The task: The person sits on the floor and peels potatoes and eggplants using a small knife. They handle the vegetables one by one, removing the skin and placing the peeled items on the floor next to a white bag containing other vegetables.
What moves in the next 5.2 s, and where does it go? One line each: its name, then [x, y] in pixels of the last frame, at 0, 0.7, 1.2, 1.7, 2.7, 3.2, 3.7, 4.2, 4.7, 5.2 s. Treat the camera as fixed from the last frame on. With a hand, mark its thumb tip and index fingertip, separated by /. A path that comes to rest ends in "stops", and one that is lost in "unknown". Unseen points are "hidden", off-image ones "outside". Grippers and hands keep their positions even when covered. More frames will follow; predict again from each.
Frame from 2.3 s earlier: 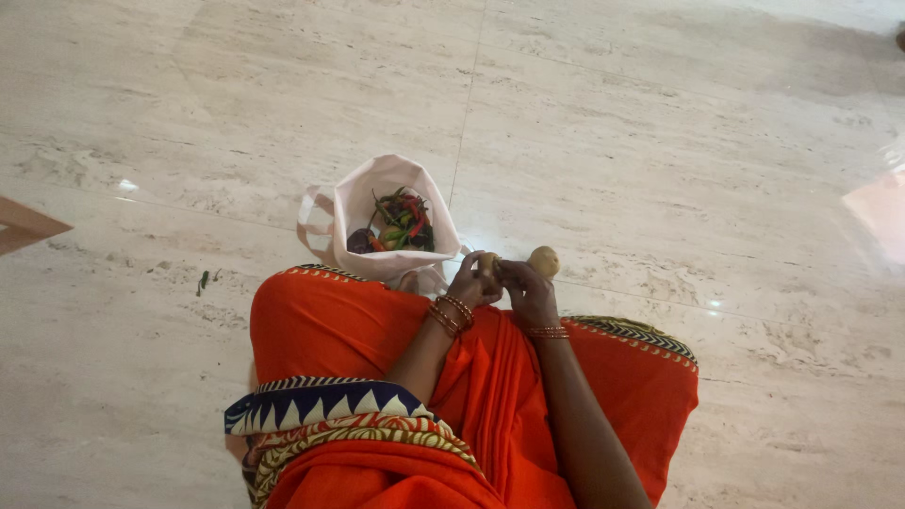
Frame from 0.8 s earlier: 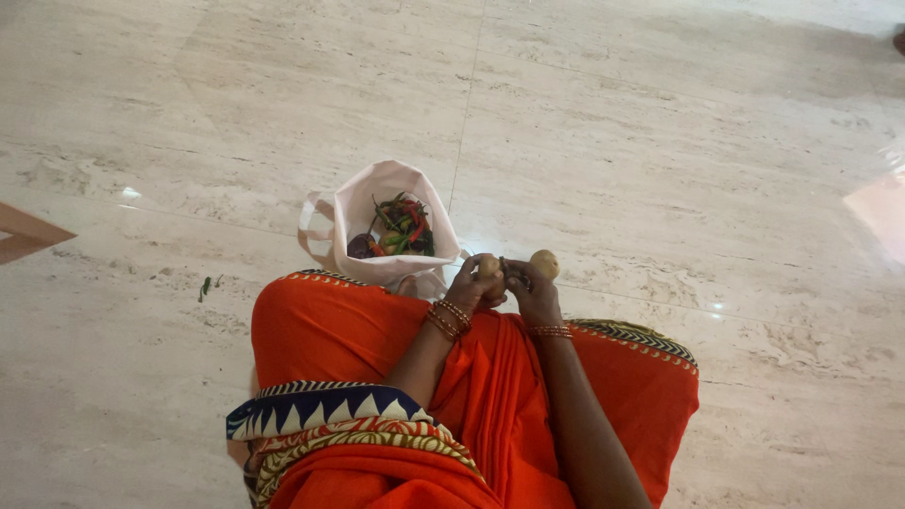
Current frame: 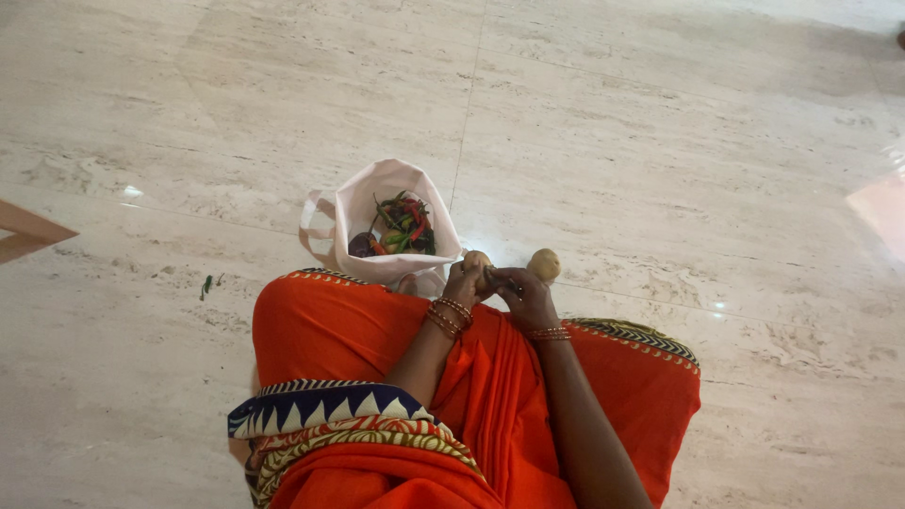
yellow-brown potato: [477, 264] [489, 270] [485, 270] [492, 279] [481, 272] [486, 267] [477, 259] [472, 255] [488, 255] [491, 262]
small metal peeling knife: [489, 274] [505, 268] [495, 270] [504, 268] [493, 268] [496, 265] [488, 263] [485, 267] [509, 262] [508, 266]
left hand: [476, 258]/[473, 259] [474, 258]/[484, 260] [476, 252]/[476, 259] [485, 265]/[490, 269] [478, 252]/[493, 264] [478, 255]/[492, 266] [480, 258]/[486, 263] [469, 251]/[470, 250] [479, 255]/[484, 249] [493, 259]/[499, 255]
right hand: [498, 288]/[495, 273] [511, 279]/[509, 260] [500, 283]/[499, 267] [513, 273]/[507, 260] [499, 281]/[497, 265] [505, 279]/[501, 261] [500, 279]/[493, 264] [489, 283]/[489, 268] [509, 275]/[514, 259] [511, 274]/[512, 260]

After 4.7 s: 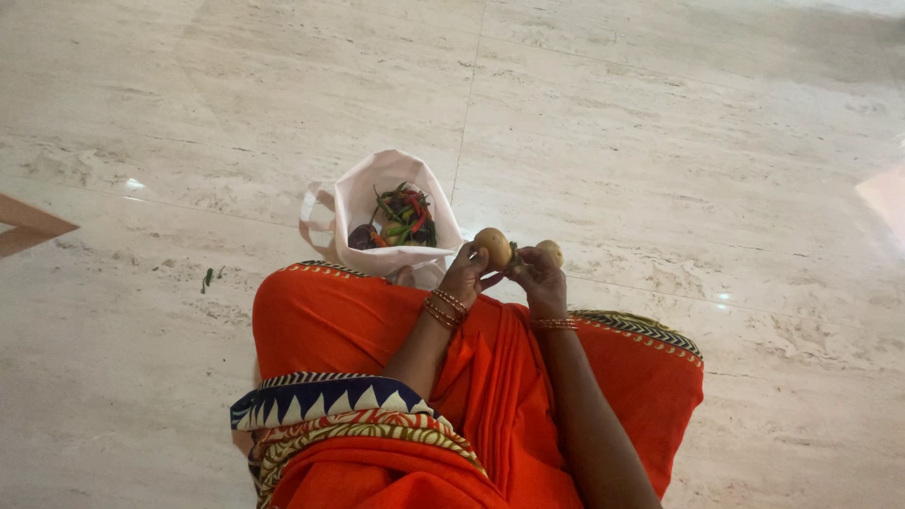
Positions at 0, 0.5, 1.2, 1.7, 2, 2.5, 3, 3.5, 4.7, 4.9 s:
yellow-brown potato: [492, 249] [495, 256] [491, 254] [496, 269] [496, 266] [490, 258] [496, 275] [488, 259] [486, 264] [489, 267]
small metal peeling knife: [513, 256] [511, 260] [511, 257] [509, 262] [509, 259] [504, 258] [512, 264] [492, 250] hidden hidden
left hand: [482, 249]/[487, 243] [497, 253]/[503, 248] [482, 249]/[493, 246] [502, 274]/[504, 263] [503, 275]/[502, 258] [499, 262]/[492, 249] [502, 282]/[498, 256] [495, 262]/[491, 247] [498, 269]/[494, 251] [498, 270]/[495, 253]
right hand: [513, 268]/[518, 253] [515, 268]/[516, 254] [515, 266]/[517, 252] [516, 269]/[515, 254] [515, 264]/[515, 252] [506, 267]/[510, 250] [517, 263]/[509, 253] [505, 265]/[500, 250] stops

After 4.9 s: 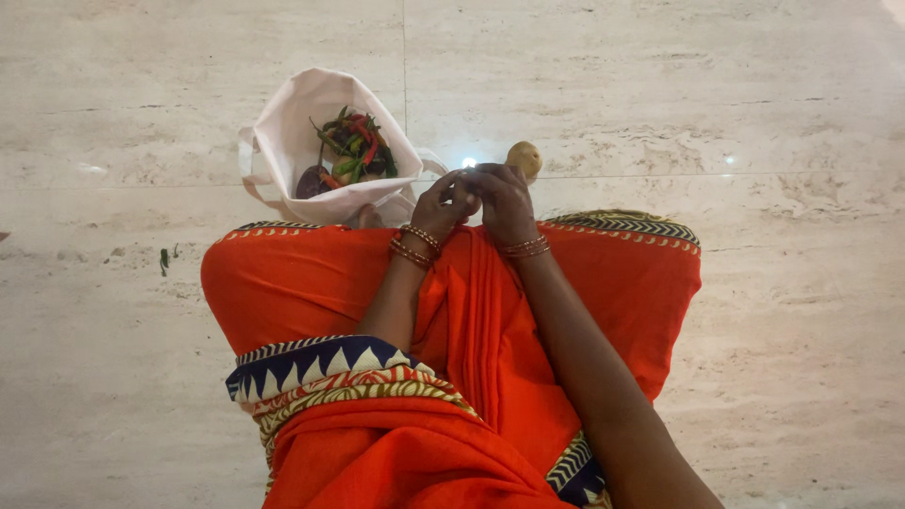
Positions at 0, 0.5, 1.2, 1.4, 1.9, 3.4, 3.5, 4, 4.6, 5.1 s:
yellow-brown potato: [462, 191] [474, 191] [457, 176] [461, 180] [473, 192] [469, 178] [467, 177] [459, 176] [463, 179] [453, 172]
small metal peeling knife: hidden [487, 178] [470, 179] [468, 178] [486, 176] [487, 168] [486, 168] [470, 176] [478, 172] [462, 178]
left hand: [472, 194]/[468, 174] [478, 198]/[469, 173] [465, 182]/[458, 168] [470, 185]/[469, 170] [478, 197]/[469, 168] [447, 176]/[463, 171] [448, 176]/[463, 169] [461, 186]/[462, 179] [453, 183]/[463, 169] [453, 180]/[459, 165]
right hand: [481, 186]/[467, 173] [494, 178]/[485, 163] [478, 190]/[473, 169] [477, 187]/[466, 173] [492, 176]/[484, 161] [492, 176]/[489, 155] [490, 177]/[488, 155] [477, 189]/[468, 168] [485, 180]/[479, 159] [475, 191]/[463, 175]

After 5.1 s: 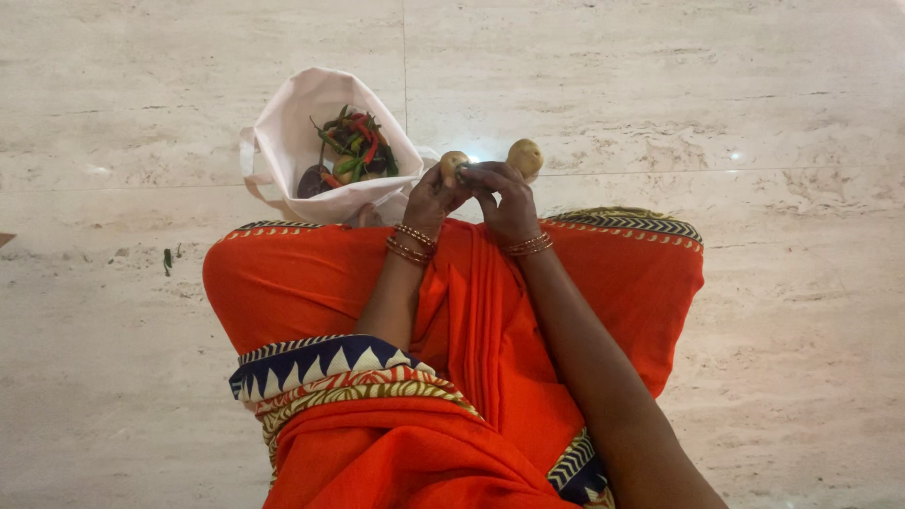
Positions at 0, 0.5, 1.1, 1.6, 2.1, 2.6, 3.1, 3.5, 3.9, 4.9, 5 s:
yellow-brown potato: [454, 168] [471, 187] [463, 175] [458, 169] [467, 189] [455, 190] [467, 189] [462, 185] [450, 185] [447, 174] [446, 174]
small metal peeling knife: [462, 174] [478, 173] [484, 171] [479, 174] [479, 179] [481, 179] [483, 179] [480, 177] [461, 180] [471, 175] [470, 173]
left hand: [453, 177]/[460, 161] [464, 188]/[470, 171] [447, 177]/[459, 157] [454, 174]/[458, 155] [470, 206]/[468, 167] [463, 202]/[458, 170] [466, 200]/[465, 170] [464, 190]/[457, 169] [464, 194]/[450, 171] [453, 176]/[434, 168] [454, 175]/[432, 169]
right hand: [476, 187]/[464, 171] [487, 181]/[478, 161] [486, 174]/[482, 155] [481, 183]/[480, 160] [490, 184]/[481, 169] [476, 192]/[457, 179] [487, 177]/[479, 162] [485, 180]/[476, 159] [481, 187]/[462, 171] [470, 186]/[476, 157] [468, 191]/[475, 161]

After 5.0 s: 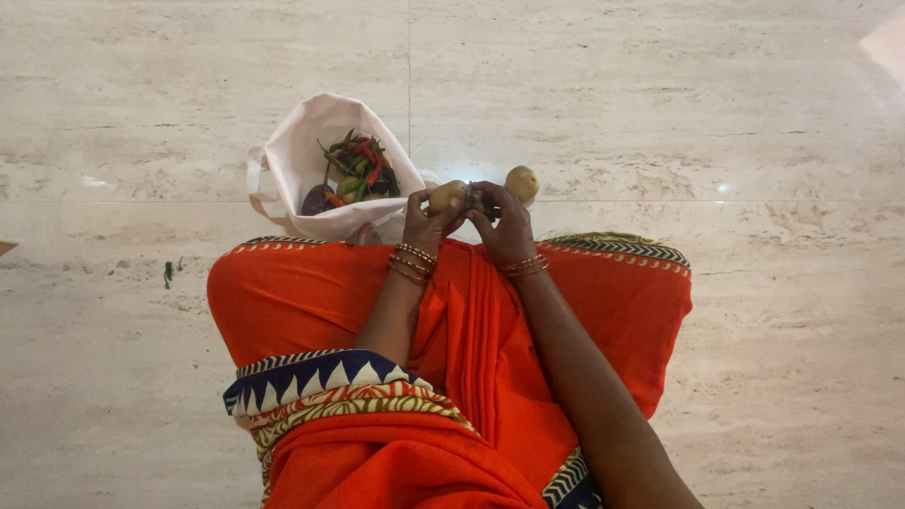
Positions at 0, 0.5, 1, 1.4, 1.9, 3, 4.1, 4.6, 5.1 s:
yellow-brown potato: [448, 198] [446, 197] [457, 203] [464, 207] [453, 205] [453, 199] [449, 203] [466, 217] [449, 203]
left hand: [456, 200]/[434, 193] [452, 199]/[433, 192] [461, 207]/[449, 184] [467, 214]/[458, 182] [462, 215]/[444, 194] [452, 201]/[446, 191] [447, 196]/[453, 192] [460, 209]/[466, 199] [455, 205]/[457, 192]
right hand: [470, 214]/[477, 187] [469, 210]/[467, 190] [486, 203]/[479, 188] [490, 204]/[483, 190] [481, 210]/[474, 197] [476, 209]/[472, 195] [475, 213]/[468, 198] [484, 207]/[476, 194] [473, 213]/[459, 196]

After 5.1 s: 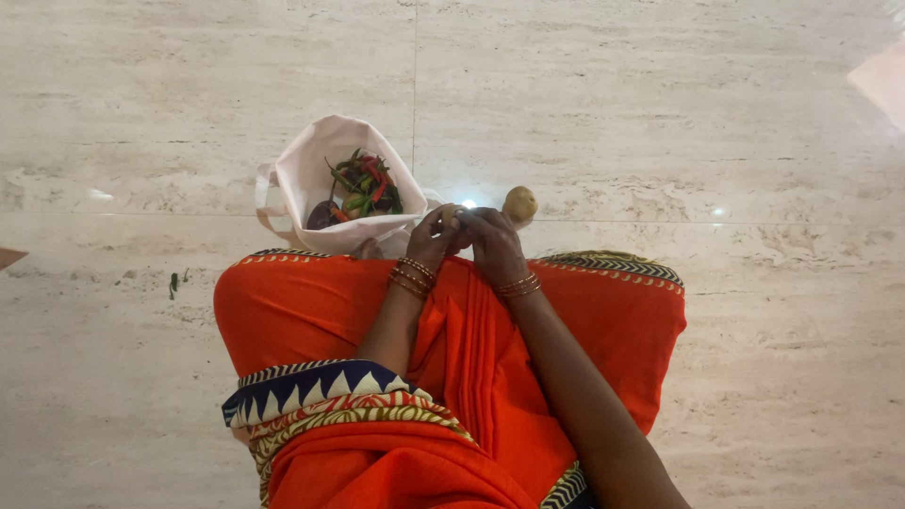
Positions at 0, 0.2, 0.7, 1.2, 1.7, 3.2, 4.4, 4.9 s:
yellow-brown potato: [451, 219] [451, 220] [466, 231] [454, 221] [457, 226] [462, 220] [454, 211] [463, 219]
small metal peeling knife: [461, 216] [461, 217] [477, 218] [469, 216] [464, 217] [476, 213] [464, 217] [483, 215]
right hand: [474, 229]/[461, 212] [472, 227]/[461, 211] [486, 219]/[478, 206] [476, 226]/[473, 204] [481, 228]/[466, 209] [484, 222]/[478, 200] [470, 230]/[466, 210] [486, 218]/[482, 199]

